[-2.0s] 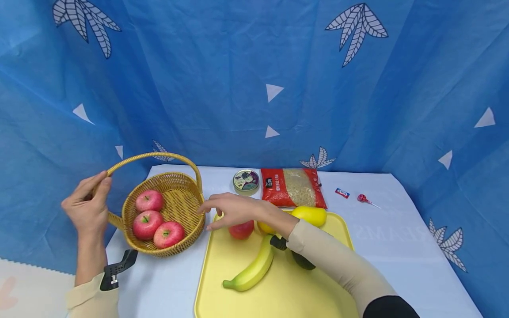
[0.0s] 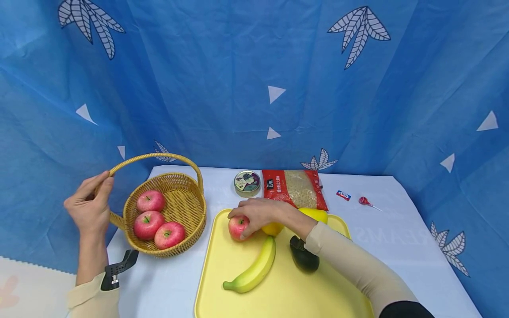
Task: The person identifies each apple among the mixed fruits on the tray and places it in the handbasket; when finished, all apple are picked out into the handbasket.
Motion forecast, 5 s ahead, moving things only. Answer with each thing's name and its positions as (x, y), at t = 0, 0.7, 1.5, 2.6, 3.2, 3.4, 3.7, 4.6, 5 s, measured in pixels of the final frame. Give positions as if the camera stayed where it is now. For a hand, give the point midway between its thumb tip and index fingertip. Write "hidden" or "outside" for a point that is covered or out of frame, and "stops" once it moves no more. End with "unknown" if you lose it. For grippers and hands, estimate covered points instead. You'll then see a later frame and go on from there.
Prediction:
red apple: (240, 227) (240, 227) (238, 228) (235, 227) (234, 226) (234, 226) (233, 226) (230, 226) (229, 227)
right hand: (233, 232) (233, 233) (231, 233) (228, 230) (226, 229) (226, 229) (225, 229) (221, 230) (219, 230)

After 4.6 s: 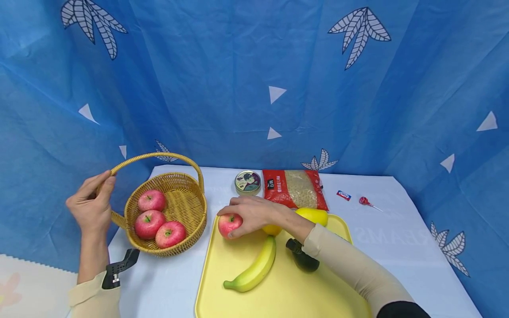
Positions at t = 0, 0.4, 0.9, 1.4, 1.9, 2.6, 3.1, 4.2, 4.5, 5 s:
red apple: (231, 225) (230, 226) (228, 224) (226, 223) (221, 222) (216, 220) (213, 219) (207, 217) (203, 217) (198, 216)
right hand: (221, 229) (220, 229) (217, 227) (215, 227) (211, 225) (205, 223) (202, 222) (196, 219) (192, 218) (186, 218)

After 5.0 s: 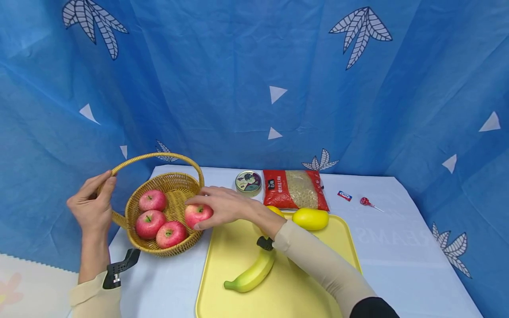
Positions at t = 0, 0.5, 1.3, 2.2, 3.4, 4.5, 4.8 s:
red apple: (199, 216) (193, 215) (186, 215) (186, 213) (182, 221) (177, 229) (177, 228)
red apple: (171, 235) (171, 235) (171, 235) (171, 235) (161, 236) (152, 231) (152, 231)
red apple: (150, 224) (150, 224) (150, 224) (150, 224) (149, 218) (149, 209) (149, 209)
red apple: (153, 201) (153, 201) (153, 201) (153, 201) (159, 195) (174, 195) (174, 195)
right hand: (187, 218) (182, 218) (177, 217) (178, 215) (173, 223) (167, 233) (167, 232)

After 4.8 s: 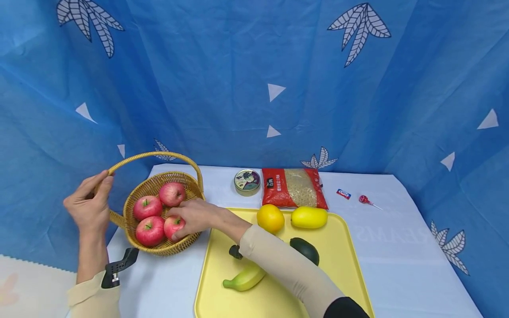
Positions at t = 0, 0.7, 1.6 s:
right hand: (165, 231) (168, 227) (170, 222)

